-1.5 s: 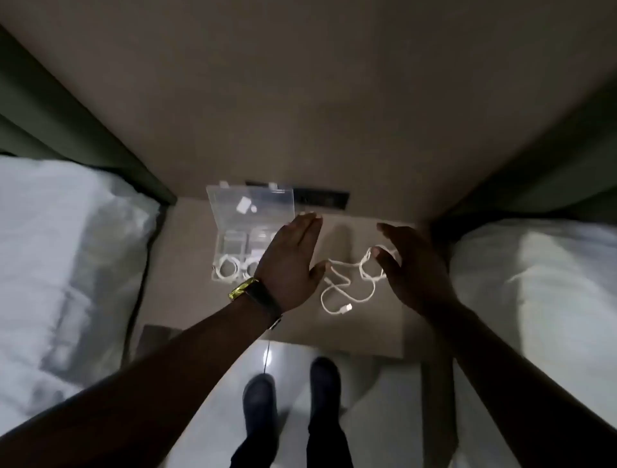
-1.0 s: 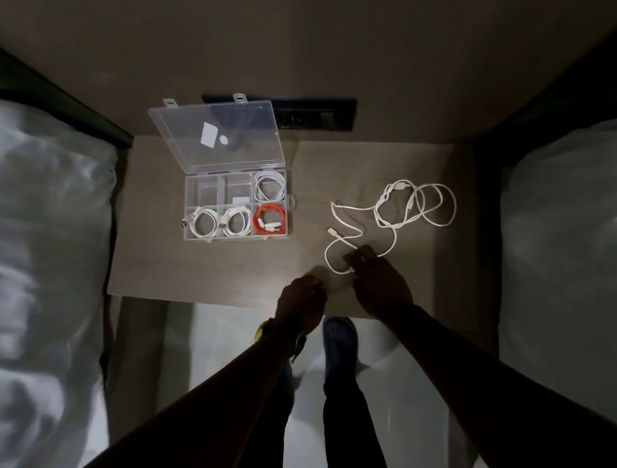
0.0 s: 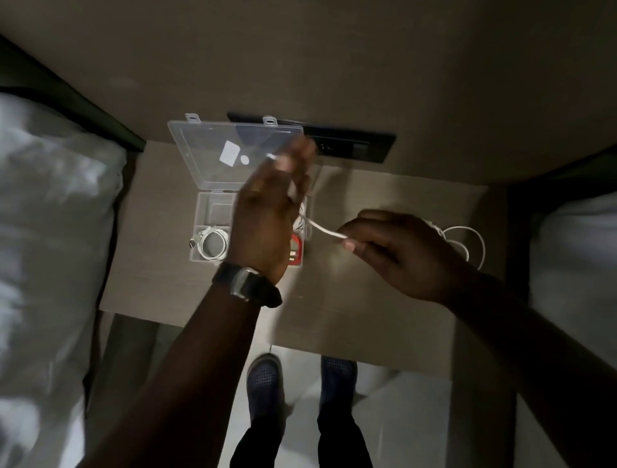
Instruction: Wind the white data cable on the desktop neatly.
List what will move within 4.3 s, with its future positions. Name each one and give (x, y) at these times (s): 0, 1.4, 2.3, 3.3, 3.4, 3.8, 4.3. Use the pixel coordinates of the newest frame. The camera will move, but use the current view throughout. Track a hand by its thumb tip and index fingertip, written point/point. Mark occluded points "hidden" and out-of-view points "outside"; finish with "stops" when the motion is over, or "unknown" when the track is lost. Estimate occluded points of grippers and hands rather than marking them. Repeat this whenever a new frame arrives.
white data cable: (326, 231) (306, 203) (301, 191) (319, 286) (311, 283) (301, 305) (234, 291)
left hand: (291, 166)/(310, 151) (239, 161)/(253, 151) (241, 165)/(265, 170) (286, 241)/(309, 266) (277, 245)/(299, 266) (268, 251)/(289, 294) (205, 240)/(225, 282)
right hand: (347, 240)/(341, 239) (346, 224)/(338, 213) (356, 228)/(370, 250) (351, 293)/(339, 273) (352, 295)/(338, 272) (311, 307)/(318, 306) (253, 277)/(235, 279)

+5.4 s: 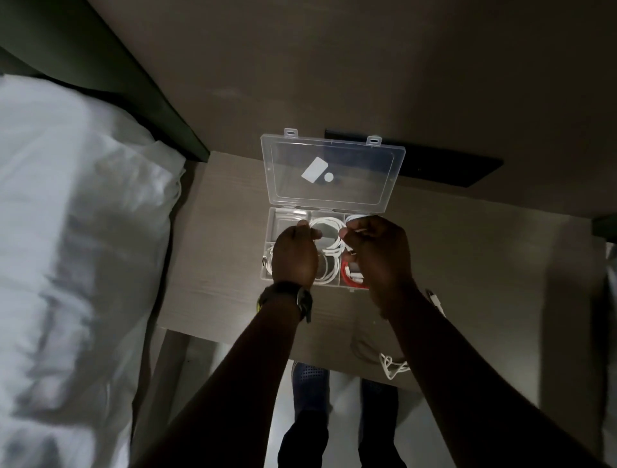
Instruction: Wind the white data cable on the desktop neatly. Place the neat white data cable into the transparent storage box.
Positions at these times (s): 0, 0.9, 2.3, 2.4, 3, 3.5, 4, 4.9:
white data cable: (329, 234) (321, 222) (325, 230) (325, 230) (330, 231) stops
white data cable: (397, 363) (397, 363) (397, 363) (397, 363) (397, 363) (424, 345) (449, 343) hidden
left hand: (298, 222)/(319, 231) (318, 232)/(313, 210) (315, 232)/(319, 210) (314, 235)/(319, 212) (319, 238)/(329, 229) (349, 265)/(361, 252) (429, 319)/(427, 315) unknown
right hand: (342, 232)/(343, 231) (340, 233)/(332, 222) (332, 238)/(332, 215) (334, 241)/(334, 220) (347, 243)/(330, 226) (443, 312)/(439, 316) (463, 305)/(462, 320) unknown

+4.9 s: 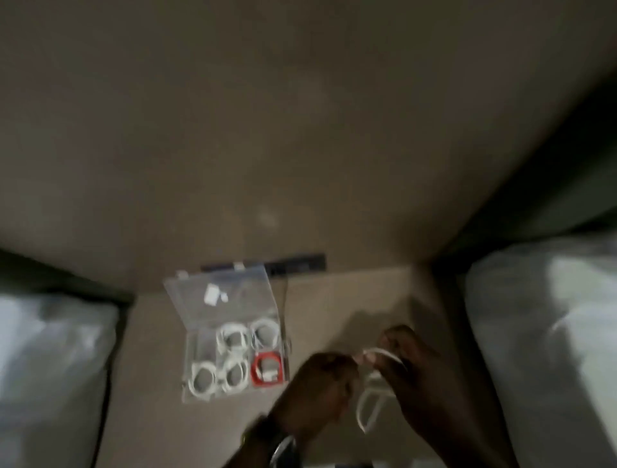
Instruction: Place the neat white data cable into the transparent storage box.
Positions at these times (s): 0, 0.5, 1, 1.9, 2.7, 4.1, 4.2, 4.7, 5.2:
white data cable: hidden hidden hidden hidden hidden (54, 337) outside hidden (191, 400)

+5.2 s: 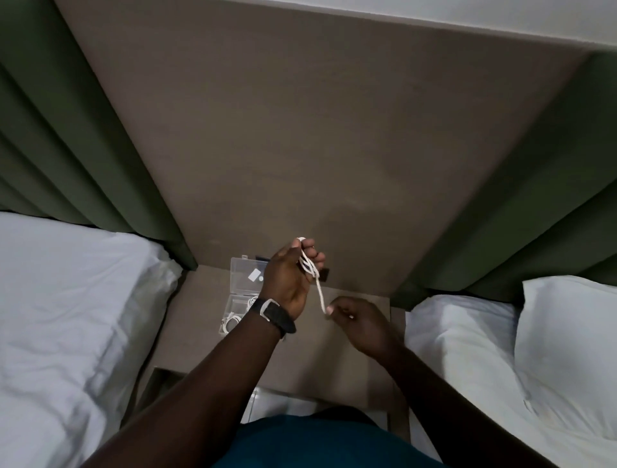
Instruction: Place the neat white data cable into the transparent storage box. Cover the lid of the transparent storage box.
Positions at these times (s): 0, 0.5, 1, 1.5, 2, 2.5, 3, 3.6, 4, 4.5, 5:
white data cable: (310, 267) (341, 308) (284, 343) (260, 335) (244, 307) stops
transparent storage box with hinged lid: (246, 296) (246, 296) (246, 296) (246, 296) (246, 296) (246, 296) (246, 296) (246, 296) (246, 296) (254, 296) (253, 315)
left hand: (301, 241)/(314, 245) (341, 281)/(345, 305) (270, 301)/(273, 323) (245, 305)/(251, 319) (228, 301)/(233, 298) (232, 297)/(229, 298) (232, 304)/(235, 298) (235, 304)/(234, 301) (237, 307)/(235, 302) (223, 281)/(223, 272) (234, 336)/(235, 317)
right hand: (327, 309)/(327, 318) (349, 281)/(349, 281) (285, 332)/(279, 329) (250, 322)/(247, 320) (241, 297)/(241, 297) (242, 302)/(242, 303) (242, 301)/(241, 306) (240, 304)/(243, 307) (241, 307)/(241, 307) (286, 270)/(288, 268) (263, 336)/(268, 324)

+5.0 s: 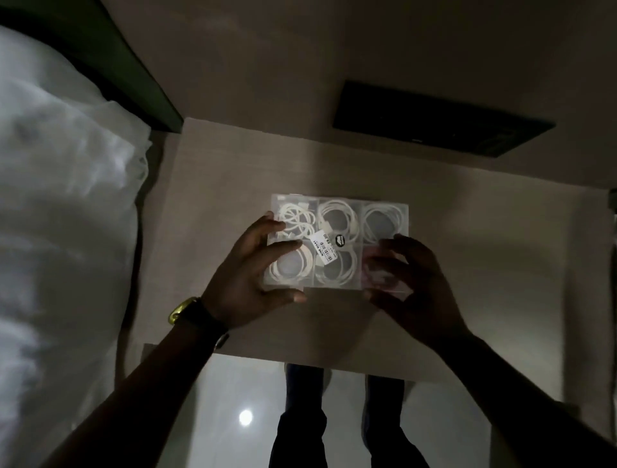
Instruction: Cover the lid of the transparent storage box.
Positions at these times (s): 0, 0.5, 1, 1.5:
left hand: (304, 293)/(297, 246) (306, 284)/(305, 238) (311, 281)/(306, 232) (302, 271)/(303, 233)

